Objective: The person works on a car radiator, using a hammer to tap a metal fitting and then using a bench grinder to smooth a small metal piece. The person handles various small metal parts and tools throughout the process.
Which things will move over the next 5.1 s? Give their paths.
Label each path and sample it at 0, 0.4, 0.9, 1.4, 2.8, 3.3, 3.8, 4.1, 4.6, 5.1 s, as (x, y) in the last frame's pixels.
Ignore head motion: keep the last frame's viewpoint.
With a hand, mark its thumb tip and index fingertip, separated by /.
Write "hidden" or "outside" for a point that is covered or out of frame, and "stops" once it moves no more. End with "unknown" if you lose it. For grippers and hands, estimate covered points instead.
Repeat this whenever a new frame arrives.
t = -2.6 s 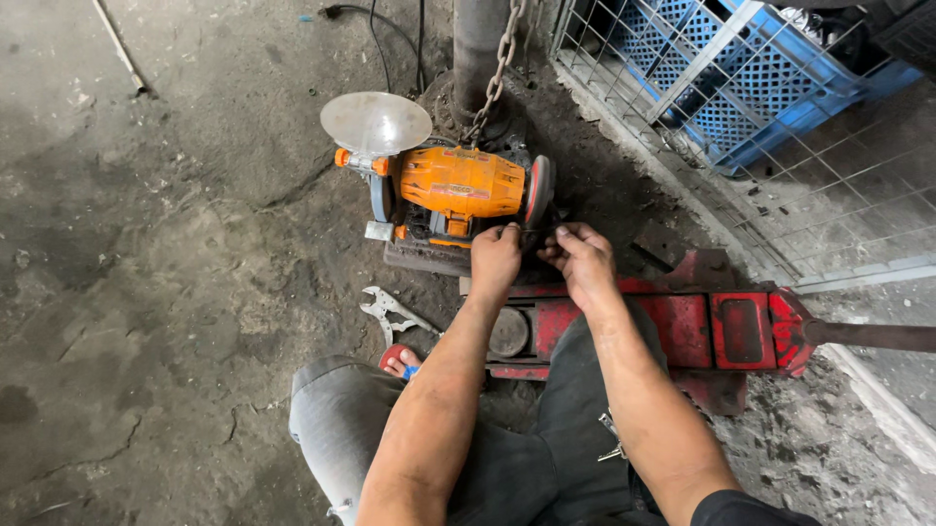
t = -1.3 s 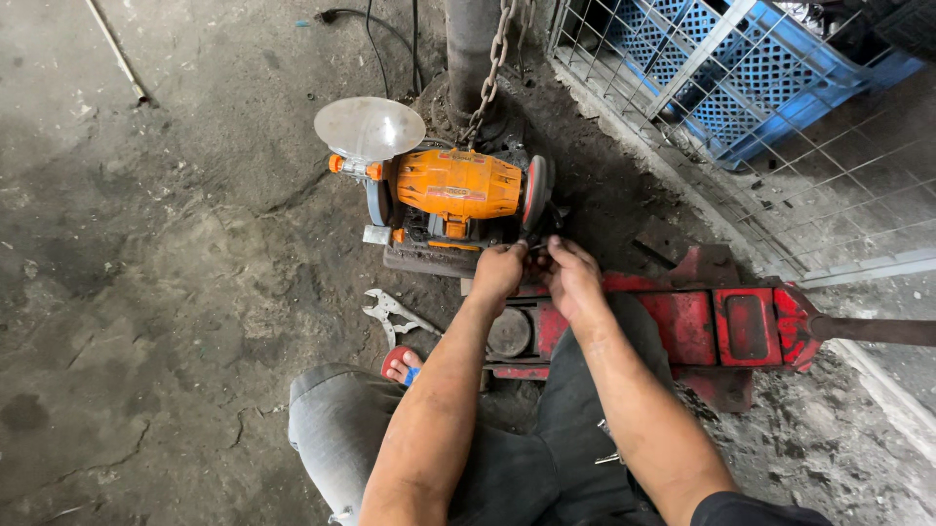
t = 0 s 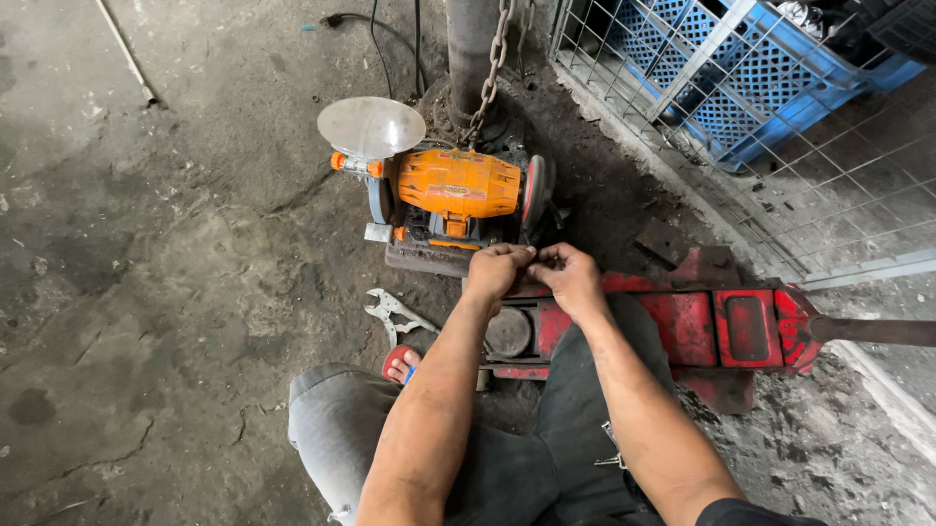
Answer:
small thin metal pin: (534, 256) (534, 242) (533, 242) (532, 240) (534, 254) (529, 233) stops
left hand: (530, 249)/(533, 252) (528, 241)/(532, 238) (531, 243)/(535, 242) (530, 241)/(533, 239) (520, 240)/(521, 249) (516, 234)/(518, 239) stops
right hand: (530, 266)/(536, 257) (535, 244)/(538, 242) (540, 244)/(537, 243) (539, 238)/(536, 247) (550, 248)/(550, 264) (547, 232)/(545, 244) (558, 226)/(557, 224) stops

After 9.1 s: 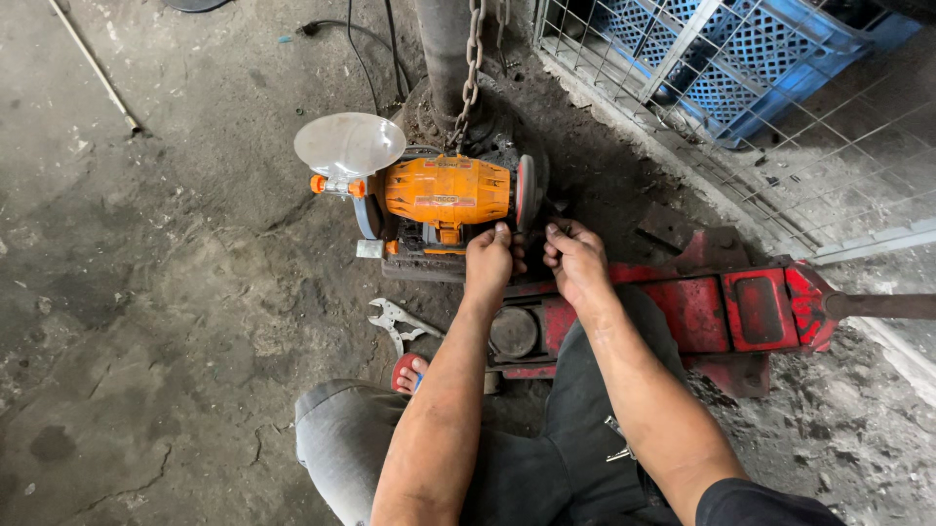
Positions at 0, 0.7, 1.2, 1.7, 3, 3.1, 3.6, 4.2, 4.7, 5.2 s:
left hand: (503, 221)/(520, 238) (491, 229)/(503, 245) (498, 224)/(509, 244) (502, 223)/(514, 246) (501, 225)/(508, 244) (501, 226)/(507, 245) (491, 231)/(497, 249) (525, 267)/(463, 259) (507, 253)/(448, 247) (549, 302)/(508, 254)
right hand: (550, 227)/(550, 226) (536, 232)/(537, 233) (543, 231)/(543, 234) (548, 231)/(548, 231) (551, 230)/(551, 228) (551, 229)/(551, 228) (540, 231)/(541, 233) (531, 254)/(523, 267) (525, 255)/(521, 264) (527, 274)/(506, 275)

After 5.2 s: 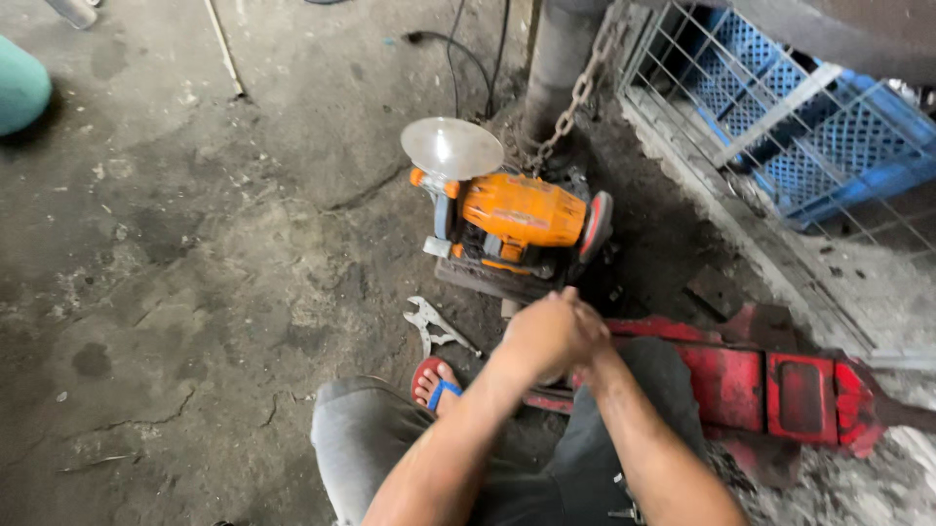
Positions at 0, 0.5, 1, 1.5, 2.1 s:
left hand: (599, 331)/(566, 276) (536, 298)/(513, 275) (485, 323)/(477, 310) (30, 298)/(110, 288) unknown
right hand: (573, 301)/(551, 298) (489, 255)/(474, 255) (407, 267)/(403, 273) outside unknown

